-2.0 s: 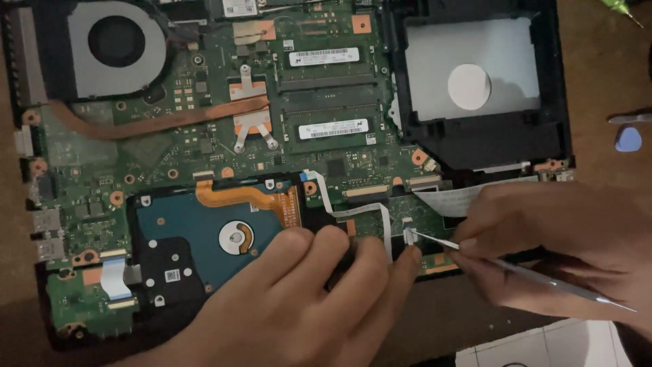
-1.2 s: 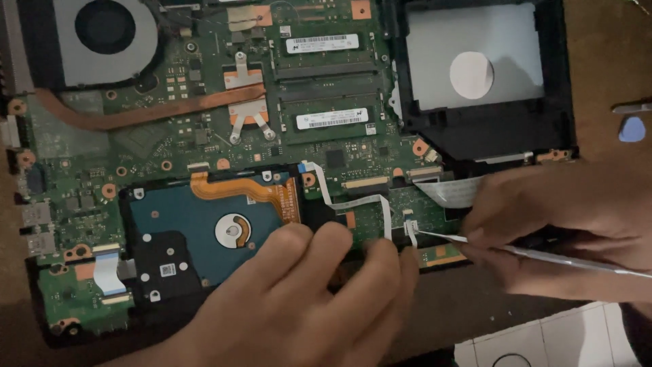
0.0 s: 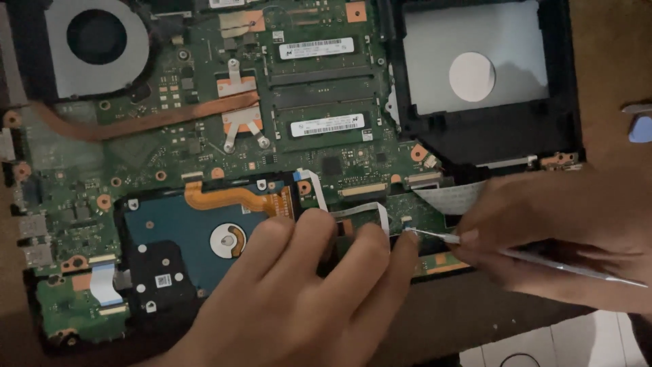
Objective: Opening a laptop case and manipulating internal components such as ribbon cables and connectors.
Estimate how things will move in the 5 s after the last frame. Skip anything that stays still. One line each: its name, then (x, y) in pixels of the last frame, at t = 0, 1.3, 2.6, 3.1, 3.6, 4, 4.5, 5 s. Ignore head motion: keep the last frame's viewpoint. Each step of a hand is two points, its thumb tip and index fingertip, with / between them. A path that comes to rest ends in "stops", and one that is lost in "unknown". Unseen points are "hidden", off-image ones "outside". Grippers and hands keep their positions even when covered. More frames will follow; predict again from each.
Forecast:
thin metal pry tool: (530, 257) (536, 253) (533, 253) (530, 261) (529, 269) (532, 265) (521, 265) (565, 224)
left hand: (408, 273)/(407, 245) (420, 261)/(394, 249) (426, 257)/(364, 271) (417, 263)/(374, 259) (399, 255)/(408, 240) (394, 262)/(395, 254) (348, 243)/(342, 212) (271, 210)/(281, 156)
right hand: (481, 260)/(447, 251) (497, 271)/(465, 230) (483, 242)/(485, 255) (503, 263)/(458, 231) (512, 268)/(456, 256) (498, 283)/(464, 256) (492, 272)/(449, 253) (524, 254)/(469, 218)

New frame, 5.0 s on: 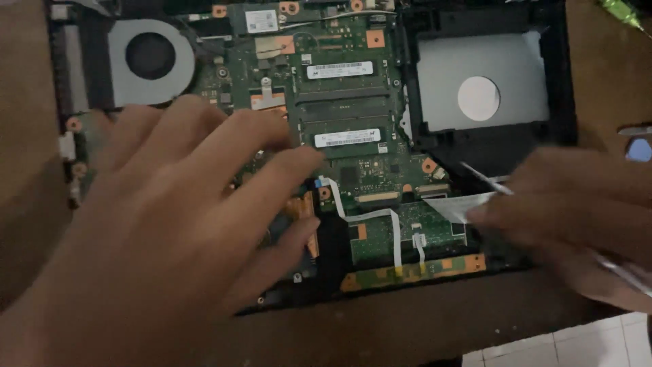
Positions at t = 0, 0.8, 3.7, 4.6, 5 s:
thin metal pry tool: (560, 231) (443, 217) (529, 208) (481, 247) (485, 253)
long thin white ribbon cable with blue tip: (372, 215) (372, 215) (393, 250) (386, 252) (385, 250)
left hand: (295, 211)/(306, 164) (290, 194)/(285, 186) (375, 281)/(405, 235) (363, 252)/(380, 198) (364, 243)/(376, 188)
right hand: (524, 259)/(474, 225) (372, 256)/(376, 205) (492, 244)/(481, 259) (482, 241)/(460, 265) (475, 253)/(446, 270)

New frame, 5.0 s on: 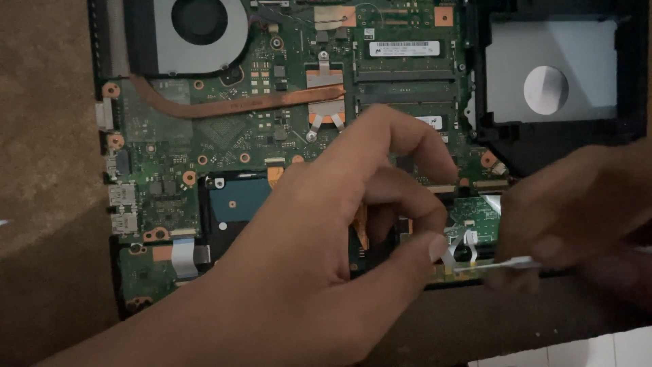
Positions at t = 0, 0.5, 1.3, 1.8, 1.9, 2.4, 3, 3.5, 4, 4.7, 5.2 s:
thin metal pry tool: (550, 261) (543, 260) (573, 208) (593, 172) (586, 180) (598, 177) (630, 149) (603, 223) outside (637, 167) (578, 160)
long thin white ribbon cable with blue tip: (448, 252) (450, 252) (451, 250) (442, 208) stops
wide white ribbon cable: (494, 203) (494, 203) (494, 203) (494, 203) (494, 203) (544, 204) (537, 204) stops
left hand: (449, 246)/(465, 188) (437, 244)/(444, 186) (434, 282)/(439, 262) (403, 245)/(404, 244) (406, 242)/(391, 244) (389, 204)/(388, 169) (387, 152)/(395, 165) (401, 169)/(418, 202) (408, 216)/(429, 211) (419, 210)/(427, 203) (428, 235)/(434, 209)
right hand: (541, 260)/(501, 275) (532, 265)/(509, 283) (546, 162)/(486, 189) (518, 219)/(549, 183) (521, 240)/(540, 194) (547, 227)/(550, 205) (550, 204)/(578, 162) (536, 239)/(550, 231) outside (598, 210)/(586, 167) (534, 181)/(538, 177)

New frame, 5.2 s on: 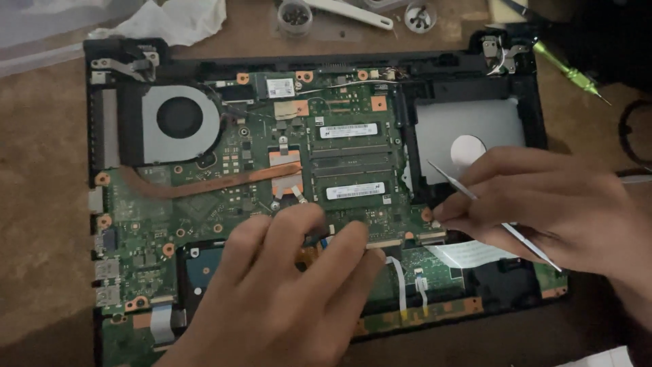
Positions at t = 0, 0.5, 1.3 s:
thin metal pry tool: (494, 215) (471, 232) (463, 236)
left hand: (377, 287)/(382, 263) (376, 278)/(358, 274) (377, 298)/(356, 289)
right hand: (464, 233)/(467, 229) (429, 253)/(438, 237) (417, 253)/(425, 247)

